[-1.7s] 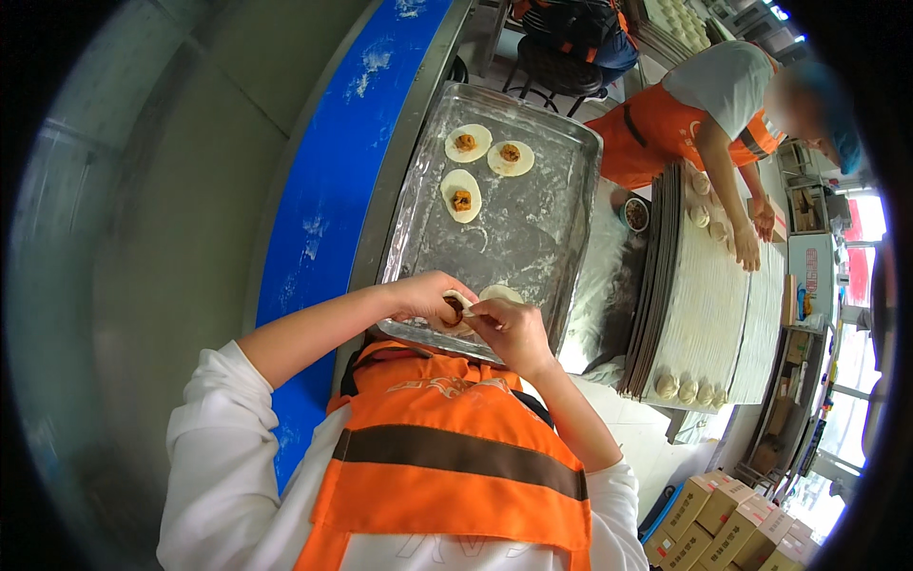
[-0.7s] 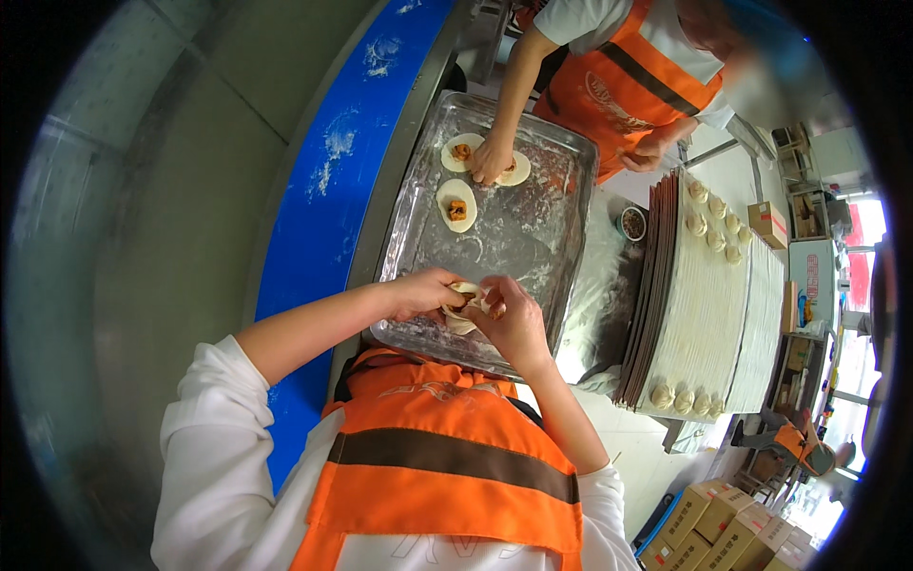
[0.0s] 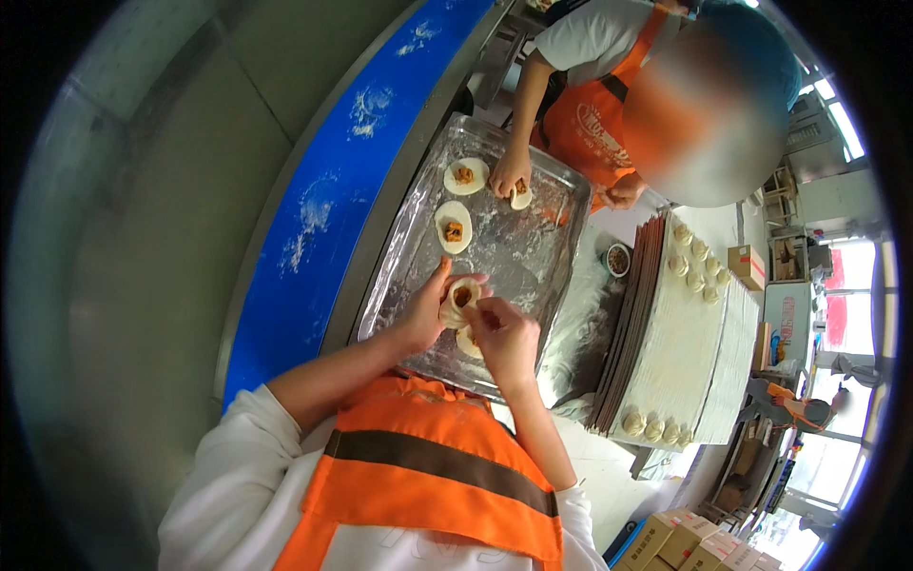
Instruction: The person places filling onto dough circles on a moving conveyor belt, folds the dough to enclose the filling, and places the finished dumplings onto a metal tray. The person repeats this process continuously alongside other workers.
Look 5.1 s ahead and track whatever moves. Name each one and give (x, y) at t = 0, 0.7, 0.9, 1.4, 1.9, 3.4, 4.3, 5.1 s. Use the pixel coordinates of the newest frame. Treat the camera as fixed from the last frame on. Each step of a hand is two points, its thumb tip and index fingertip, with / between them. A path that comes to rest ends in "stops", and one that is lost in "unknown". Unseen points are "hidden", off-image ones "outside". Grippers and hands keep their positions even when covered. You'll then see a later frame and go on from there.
pleated dough bun: (461, 298) (460, 298) (453, 304) (451, 311) (451, 326) (476, 328) (496, 309) (532, 324)
left hand: (441, 259)/(482, 280) (434, 257)/(472, 281) (437, 255)/(469, 287) (448, 258)/(474, 302) (462, 269)/(481, 329) (488, 281)/(506, 313) (481, 267)/(506, 294) (522, 282)/(543, 310)
right hand: (477, 311)/(484, 306) (475, 306)/(483, 296) (470, 317)/(478, 309) (470, 314)/(473, 300) (477, 335)/(471, 318) (490, 344)/(487, 328) (503, 329)/(507, 315) (536, 341)/(547, 302)

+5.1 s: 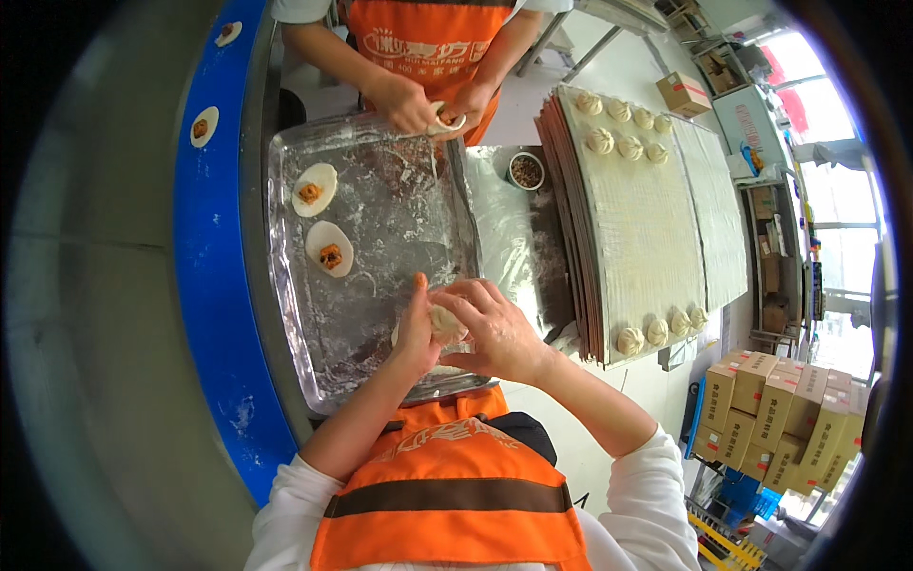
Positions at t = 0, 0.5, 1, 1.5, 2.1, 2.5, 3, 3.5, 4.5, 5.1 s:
pleated dough bun: (447, 323) (503, 258) (513, 258) stops
dough circle with filling: (204, 127) (204, 127) (204, 127) (190, 264) (212, 307) (349, 168) (370, 167) stops
dough circle with filling: (228, 33) (228, 33) (228, 33) (228, 33) (228, 33) (228, 33) (179, 237) (195, 299) (370, 223) (370, 223)
left hand: (416, 277)/(459, 290) (373, 260)/(398, 259) (224, 246)/(197, 247) (226, 268)/(210, 265) (224, 315)/(212, 309) (358, 179)/(341, 163) (211, 236)/(191, 240) (233, 298)/(216, 298) (339, 194)/(324, 172) (207, 162)/(186, 152)
right hand: (455, 346)/(441, 303) (495, 276)/(502, 242) (418, 223)/(419, 202) (224, 238)/(230, 241) (229, 289)/(231, 283) (374, 162)/(368, 157) (269, 200)/(266, 196) (239, 275)/(241, 280) (376, 186)/(384, 177) (250, 125)/(250, 130)

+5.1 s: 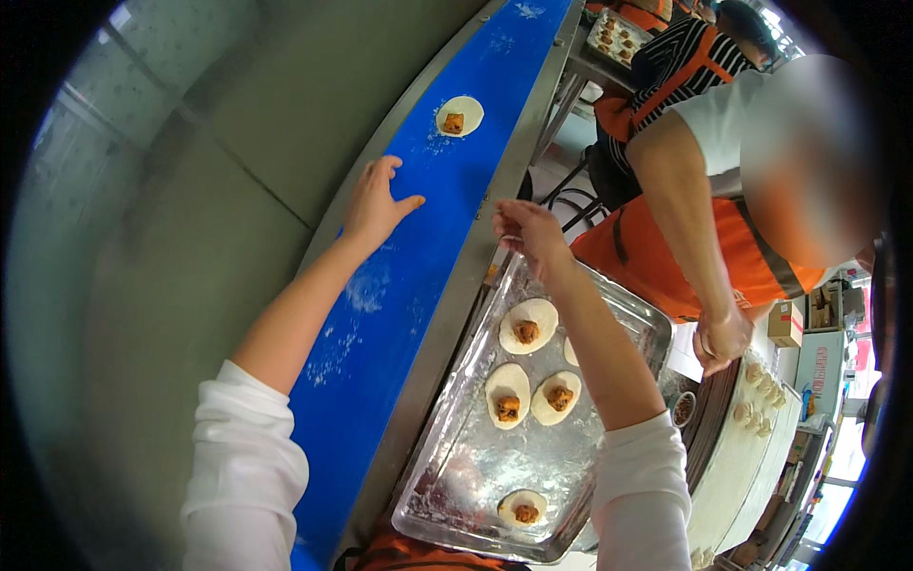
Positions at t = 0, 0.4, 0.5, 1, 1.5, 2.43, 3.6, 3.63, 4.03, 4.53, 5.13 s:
dough circle with filling: (572, 351) (572, 351) (572, 351) (572, 351) (572, 351) (587, 329) (584, 335) stops
dough circle with filling: (556, 397) (556, 397) (556, 397) (556, 397) (556, 397) (556, 397) (556, 397) (556, 397) (556, 397) (547, 387) (540, 375)
dough circle with filling: (458, 117) (458, 117) (458, 117) (408, 209) (474, 315) (625, 348) stops
dough circle with filling: (508, 397) (508, 397) (508, 397) (508, 397) (508, 397) (508, 397) (503, 384) (502, 380) (495, 350) stops
left hand: (416, 198)/(396, 162) (423, 166)/(412, 123) (422, 173)/(413, 129) (404, 221)/(389, 216) (465, 320)/(468, 295) (477, 310)/(466, 327) (462, 398)/(484, 407) (461, 395)/(484, 403) (480, 401)/(490, 408) (499, 389)/(510, 396) (572, 297)/(558, 308)
right hand: (504, 205)/(497, 209) (478, 141)/(478, 145) (472, 137)/(474, 142) (415, 203)/(426, 204) (494, 300)/(489, 294) (550, 303)/(548, 295) (507, 362)/(512, 353) (508, 360)/(512, 350) (585, 373)/(585, 373) (560, 375)/(564, 368) (583, 357)/(586, 343)

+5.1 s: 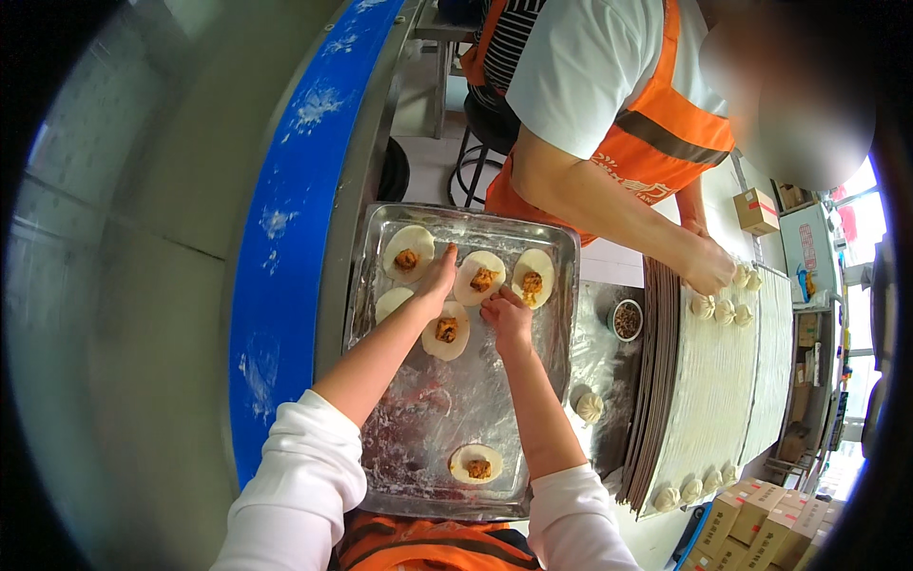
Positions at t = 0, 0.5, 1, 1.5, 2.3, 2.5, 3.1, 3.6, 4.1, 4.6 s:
dough circle with filling: (479, 278) (461, 261) stops
dough circle with filling: (475, 464) (475, 464) (475, 464) (475, 464) (475, 464) (475, 464) (477, 450) (476, 447) (394, 371) (403, 368)
left hand: (454, 245)/(455, 261) (426, 259)/(435, 264) (439, 302)/(459, 308) (353, 335)/(379, 331) (273, 413)/(292, 400) (307, 385)/(327, 380) (450, 423)/(449, 419) (449, 433)/(456, 446) (358, 391)/(367, 385) (299, 276)/(308, 274)
right hand: (493, 300)/(498, 286) (522, 300)/(524, 286) (539, 282)/(536, 270) (514, 307)/(509, 301) (592, 409)/(583, 404) (606, 462)/(597, 461) (496, 451)/(493, 450) (495, 442)/(493, 435) (416, 353)/(419, 347) (466, 400)/(465, 397)

